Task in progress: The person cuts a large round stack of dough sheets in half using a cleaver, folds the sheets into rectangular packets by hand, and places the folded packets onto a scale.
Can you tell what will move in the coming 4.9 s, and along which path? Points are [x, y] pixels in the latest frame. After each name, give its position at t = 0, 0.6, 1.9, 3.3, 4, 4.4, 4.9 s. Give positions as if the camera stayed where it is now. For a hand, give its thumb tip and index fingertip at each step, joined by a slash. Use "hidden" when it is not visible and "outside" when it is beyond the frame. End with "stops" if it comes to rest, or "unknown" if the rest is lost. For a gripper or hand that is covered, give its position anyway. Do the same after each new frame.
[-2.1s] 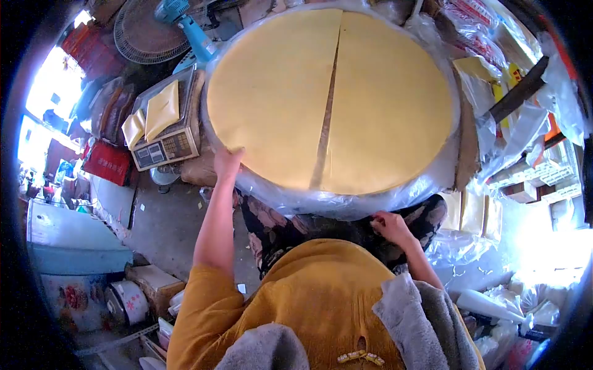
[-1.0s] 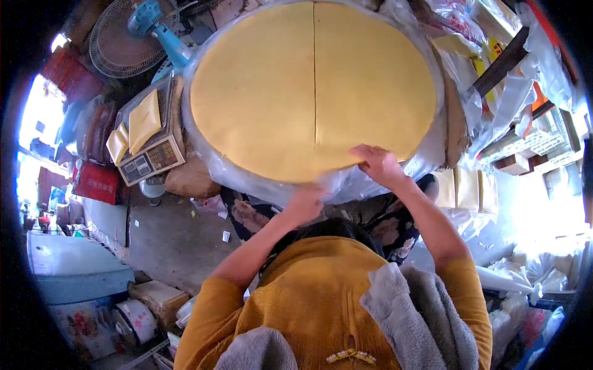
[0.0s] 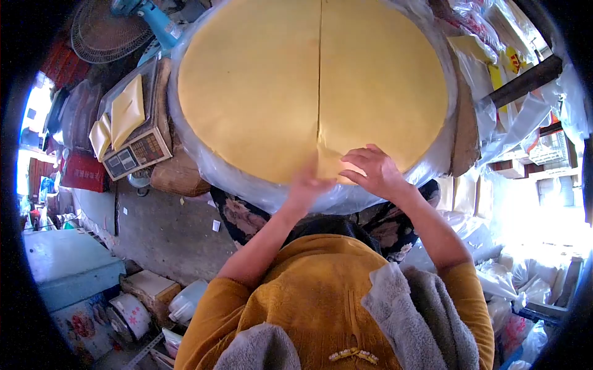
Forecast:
thin yellow dough sheet: [380, 83] [381, 79] [384, 77] [387, 49] [414, 22] [417, 8] [435, 14]
left hand: [335, 179]/[327, 152] [331, 173]/[323, 154] [348, 174]/[349, 156] [359, 135]/[358, 113] [357, 87]/[353, 67] [358, 53]/[352, 35] [357, 51]/[351, 40]
right hand: [345, 176]/[347, 161] [344, 161]/[347, 160] [368, 159]/[362, 146] [416, 29]/[417, 26] outside outside unknown

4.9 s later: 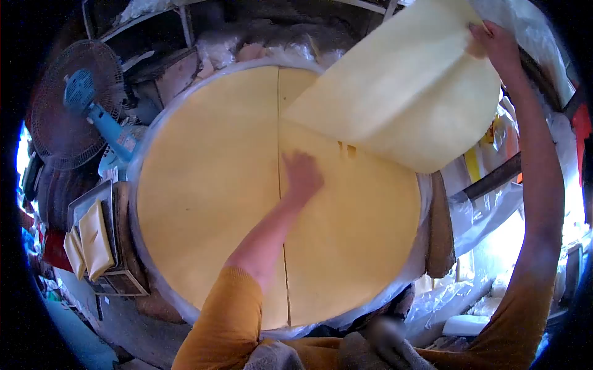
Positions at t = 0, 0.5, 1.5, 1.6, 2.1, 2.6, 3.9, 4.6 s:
thin yellow dough sheet: [403, 97] [407, 91] [351, 191] [350, 190] [332, 179] [334, 180] [323, 179] [354, 190]
left hand: [319, 171]/[312, 157] [354, 167]/[346, 144] [382, 136]/[363, 104] [375, 140]/[353, 115] [317, 102]/[311, 102] [305, 109]/[300, 106] [321, 137]/[318, 137] [359, 160]/[355, 157]
right hand: [470, 26]/[469, 29] [450, 8]/[458, 15] [377, 172]/[387, 160] [375, 173]/[386, 160] [378, 173]/[387, 159] [359, 157]/[368, 140] [333, 117]/[335, 115] [345, 100]/[343, 98]

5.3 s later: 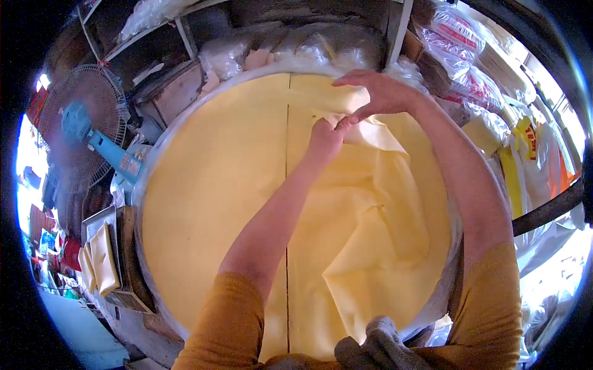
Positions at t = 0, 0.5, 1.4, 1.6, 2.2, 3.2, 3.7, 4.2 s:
thin yellow dough sheet: [371, 213] [331, 194] [296, 285] [290, 250] [320, 229] [276, 183] [302, 253] [259, 261]
left hand: [351, 118]/[349, 122] [261, 308]/[263, 300] [156, 312]/[159, 303] [138, 227]/[131, 221] [334, 171]/[332, 171] [217, 224]/[219, 193] [190, 250]/[193, 250] [139, 228]/[129, 213]
right hand: [353, 114]/[346, 91] [377, 51]/[387, 51] [347, 192]/[356, 205] [342, 196]/[343, 201] [360, 210]/[357, 185] [341, 263]/[360, 256] [444, 236]/[464, 192] [472, 245]/[477, 216]

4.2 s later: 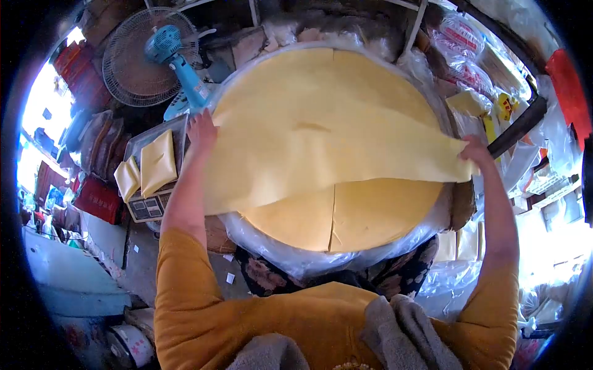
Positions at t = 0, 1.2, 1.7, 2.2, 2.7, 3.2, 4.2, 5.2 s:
thin yellow dough sheet: [324, 143] [321, 162] [317, 165] [328, 171] [331, 167] [327, 161] stops
right hand: [460, 156]/[463, 142] [387, 164]/[390, 162] [371, 147]/[368, 130] [379, 197]/[378, 177] [379, 197]/[379, 177] [379, 201]/[379, 180] [377, 120]/[377, 103] [372, 199]/[368, 176]

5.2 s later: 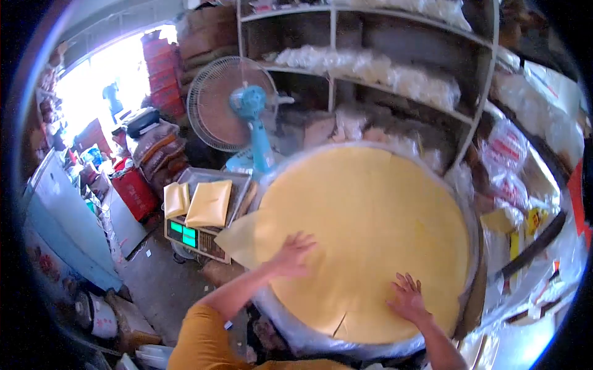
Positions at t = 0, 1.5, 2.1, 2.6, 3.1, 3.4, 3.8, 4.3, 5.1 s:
thin yellow dough sheet: [352, 254] [371, 266] [371, 263] [364, 260] [370, 254] [369, 259] [363, 252] [352, 264] [362, 269]
left hand: [306, 269]/[316, 243] [258, 201]/[263, 201] [278, 198]/[281, 194] [328, 261]/[329, 240] [296, 220]/[291, 204] [363, 297]/[371, 277] [363, 282]/[367, 264] [314, 226]/[312, 216] [351, 257]/[351, 234]
right hand: [388, 302]/[391, 281] [460, 343]/[458, 339] [459, 338]/[458, 337] [426, 311]/[436, 296] [413, 296]/[416, 282] [408, 235]/[412, 228] [404, 230]/[403, 224] [369, 280]/[363, 266] [399, 278]/[402, 264]

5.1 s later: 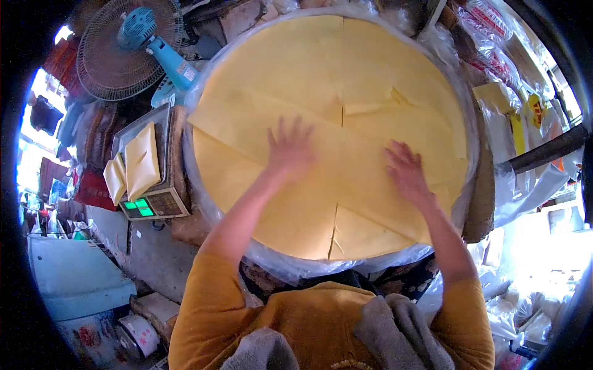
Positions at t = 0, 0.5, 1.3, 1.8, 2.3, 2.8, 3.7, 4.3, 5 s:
thin yellow dough sheet: [338, 166] [320, 173] [318, 151] [317, 163] [323, 163] [309, 171] [312, 152] [313, 182] [312, 188]
left hand: [319, 156]/[311, 125] [269, 141]/[279, 122] [287, 101]/[275, 80] [276, 218]/[291, 202] [287, 216]/[281, 209] [301, 227]/[291, 202] [280, 119]/[275, 123] [264, 154]/[263, 137] [303, 227]/[288, 199]
right hand: [389, 171]/[388, 152] [367, 182]/[371, 185] [374, 215]/[350, 197] [363, 210]/[346, 198] [353, 218]/[357, 209] [342, 218]/[351, 201] [339, 124]/[343, 121] [353, 134]/[353, 135] [334, 184]/[331, 165]

